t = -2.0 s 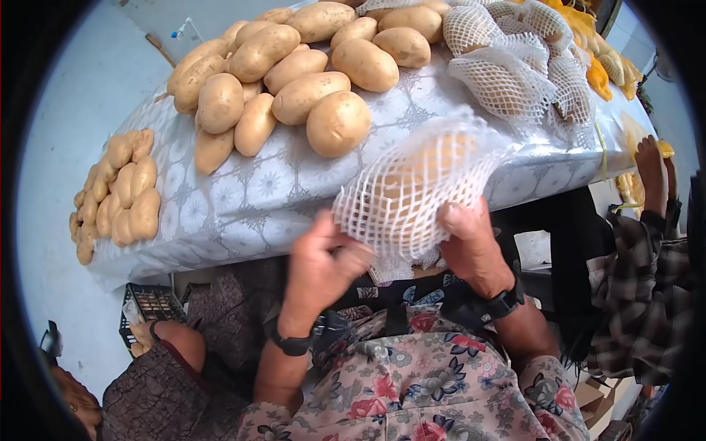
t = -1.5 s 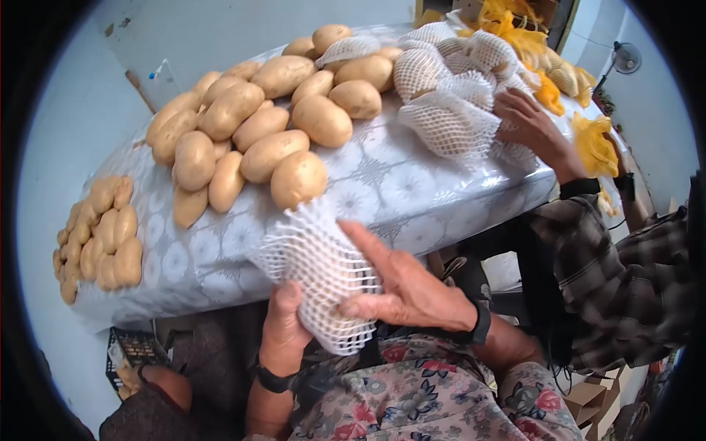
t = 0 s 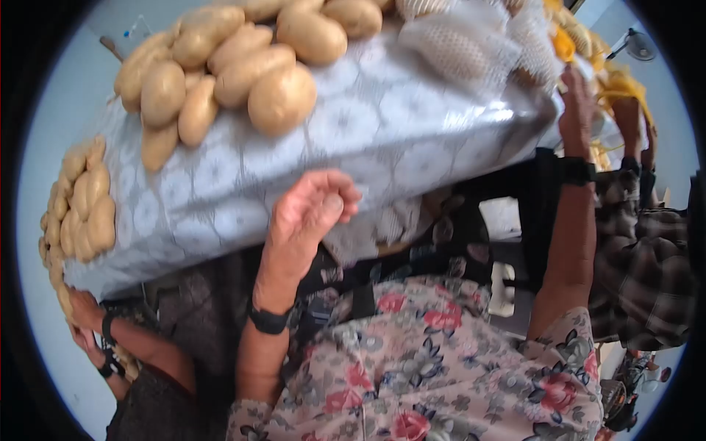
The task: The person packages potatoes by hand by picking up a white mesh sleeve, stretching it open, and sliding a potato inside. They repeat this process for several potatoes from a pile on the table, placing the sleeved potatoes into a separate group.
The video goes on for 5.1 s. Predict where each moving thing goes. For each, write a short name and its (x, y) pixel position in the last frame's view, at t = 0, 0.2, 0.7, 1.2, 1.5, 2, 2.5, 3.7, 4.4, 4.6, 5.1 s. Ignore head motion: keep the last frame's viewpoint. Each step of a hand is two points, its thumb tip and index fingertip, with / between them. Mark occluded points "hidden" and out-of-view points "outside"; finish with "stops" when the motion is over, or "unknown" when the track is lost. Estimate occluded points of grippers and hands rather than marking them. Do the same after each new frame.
white foam mesh sleeve: hidden hidden hidden (416, 250) (370, 226) (373, 204) (380, 208) (339, 178) (393, 176) (398, 215) (342, 199)
left hand: (338, 198)/(349, 184) (347, 229)/(355, 222) (382, 245)/(382, 236) (390, 262)/(398, 206) (362, 226)/(376, 211) (352, 224)/(351, 211) (349, 223)/(343, 212) (305, 201)/(305, 177) (336, 217)/(328, 205) (263, 203)/(264, 153) (278, 191)/(279, 181)
right hand: (573, 73)/(566, 64) (528, 154)/(512, 162) (402, 216)/(405, 209) (428, 230)/(425, 225) (444, 198)/(432, 171) (400, 178)/(398, 162) (399, 187)/(386, 167) (396, 188)/(390, 183) (435, 120)/(418, 116) (370, 186)/(366, 174) (303, 108)/(285, 51)

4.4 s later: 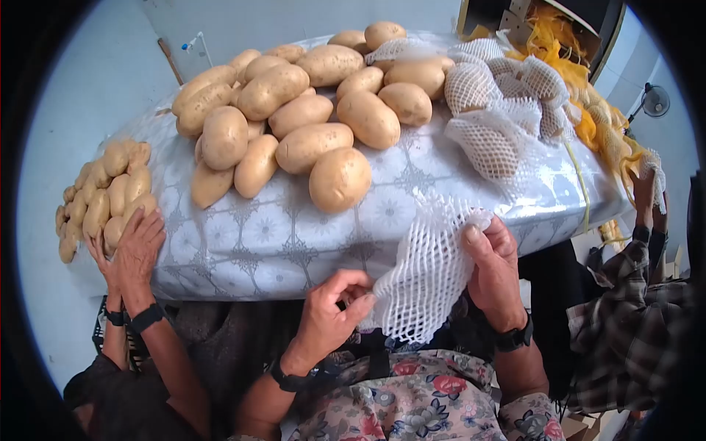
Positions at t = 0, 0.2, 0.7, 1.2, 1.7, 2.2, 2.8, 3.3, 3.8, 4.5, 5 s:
white foam mesh sleeve: (428, 268) (431, 305) (383, 281) (339, 271) (336, 251) (352, 237) (359, 219) (379, 209) (335, 218) (389, 225) (413, 239)
plump oval yellow potato: (340, 180) (340, 180) (340, 180) (342, 185) (403, 343) (430, 246) (420, 280) (415, 220) (357, 234) (385, 249) (412, 252)
left hand: (373, 294)/(367, 281) (329, 282)/(327, 234) (329, 265)/(329, 255) (294, 262)/(299, 241) (379, 289)/(348, 271) (393, 287)/(381, 275) (373, 266)/(365, 255) (375, 268)/(368, 245) (332, 269)/(361, 237) (403, 288)/(361, 220) (405, 298)/(388, 258)
right hand: (469, 227)/(456, 220) (414, 281)/(410, 267) (366, 203)/(358, 148) (344, 210)/(345, 155) (434, 403)/(388, 233) (412, 279)/(438, 194) (432, 309)/(403, 222) (406, 229)/(433, 190) (369, 270)/(385, 215) (410, 286)/(411, 216) (406, 290)/(431, 220)

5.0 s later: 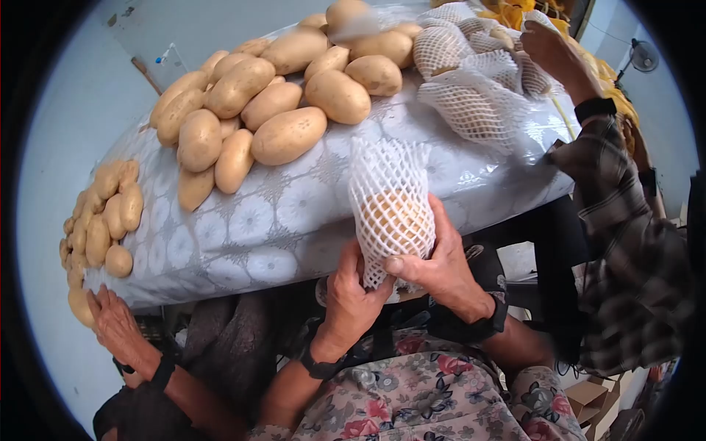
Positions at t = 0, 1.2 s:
left hand: (394, 272)/(370, 232) (383, 277)/(385, 260)
right hand: (385, 263)/(409, 188) (572, 149)/(565, 150)

